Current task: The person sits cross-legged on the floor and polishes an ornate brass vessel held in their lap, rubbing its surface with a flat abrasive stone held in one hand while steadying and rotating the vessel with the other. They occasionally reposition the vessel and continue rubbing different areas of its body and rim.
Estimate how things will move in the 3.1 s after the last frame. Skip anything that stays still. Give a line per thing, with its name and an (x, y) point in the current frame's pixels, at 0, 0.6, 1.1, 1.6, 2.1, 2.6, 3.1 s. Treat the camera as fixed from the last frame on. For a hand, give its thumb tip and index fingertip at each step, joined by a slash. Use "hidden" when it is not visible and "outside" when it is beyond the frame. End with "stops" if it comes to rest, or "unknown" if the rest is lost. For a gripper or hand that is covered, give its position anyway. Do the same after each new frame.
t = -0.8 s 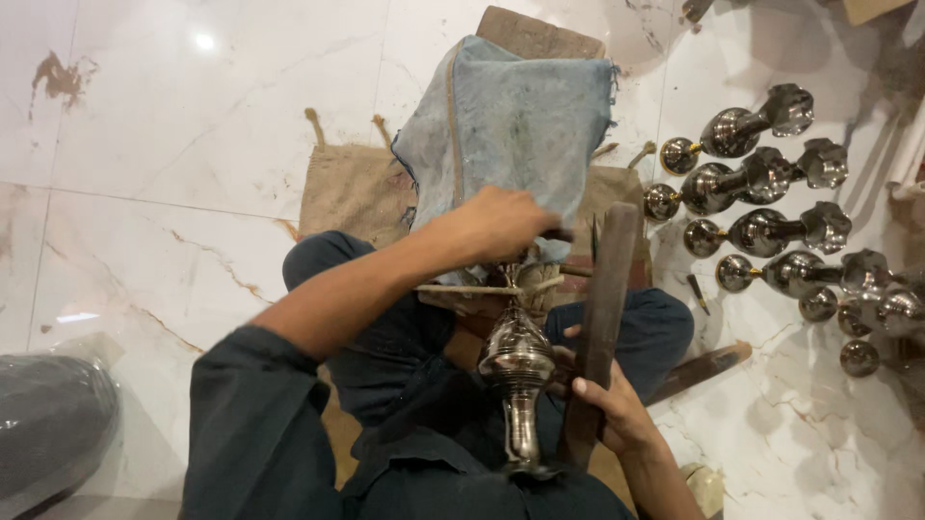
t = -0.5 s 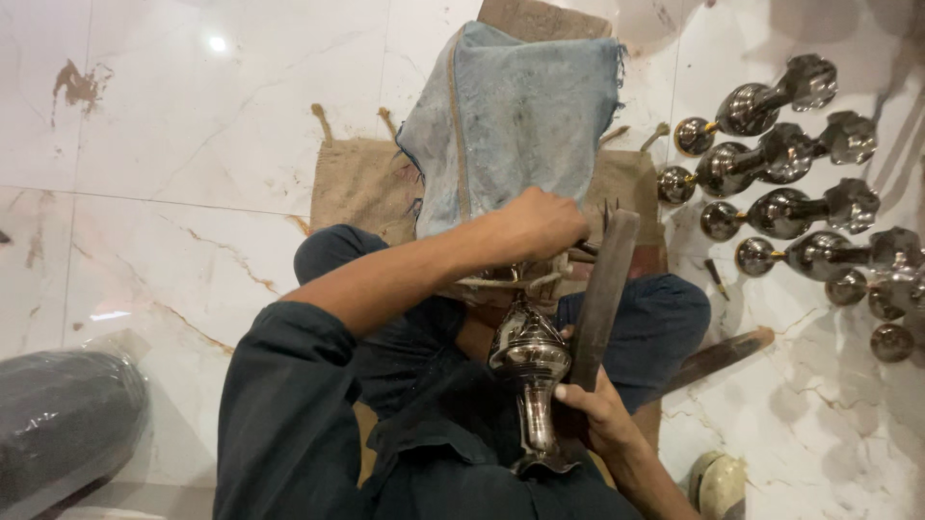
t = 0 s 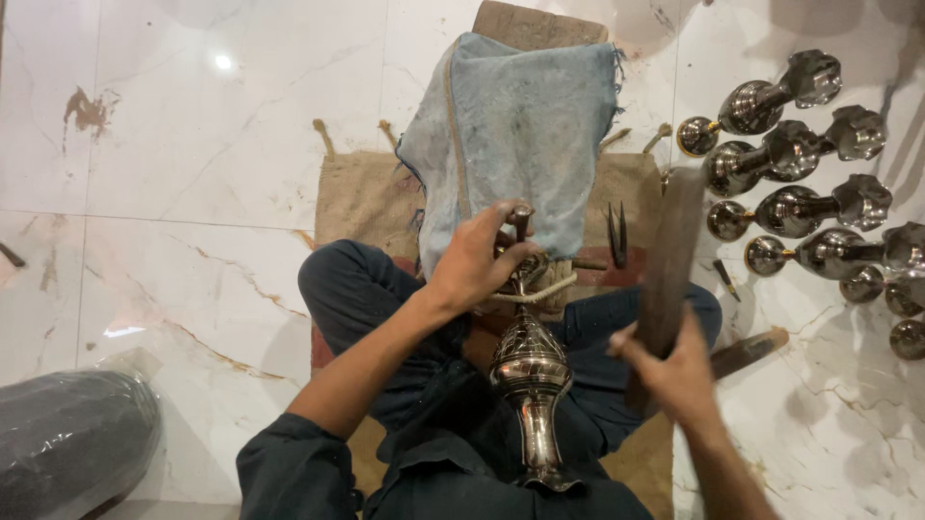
long flat dark bar: (666, 282) (583, 206) (602, 214) (537, 212) (450, 148) (595, 237) (616, 323)
small metal punch tool: (519, 224) (521, 228) (524, 233) (502, 250) (459, 264) (490, 235) (590, 266)
left hand: (532, 246)/(526, 203) (532, 250)/(525, 223) (533, 253)/(532, 233) (524, 260)/(511, 238) (487, 257)/(477, 252) (494, 247)/(494, 227) (566, 258)/(573, 255)
right hand: (615, 337)/(646, 288) (641, 251)/(611, 182) (665, 247)/(654, 169) (650, 262)/(591, 214) (548, 221)/(523, 164) (597, 325)/(608, 285) (571, 399)/(560, 369)

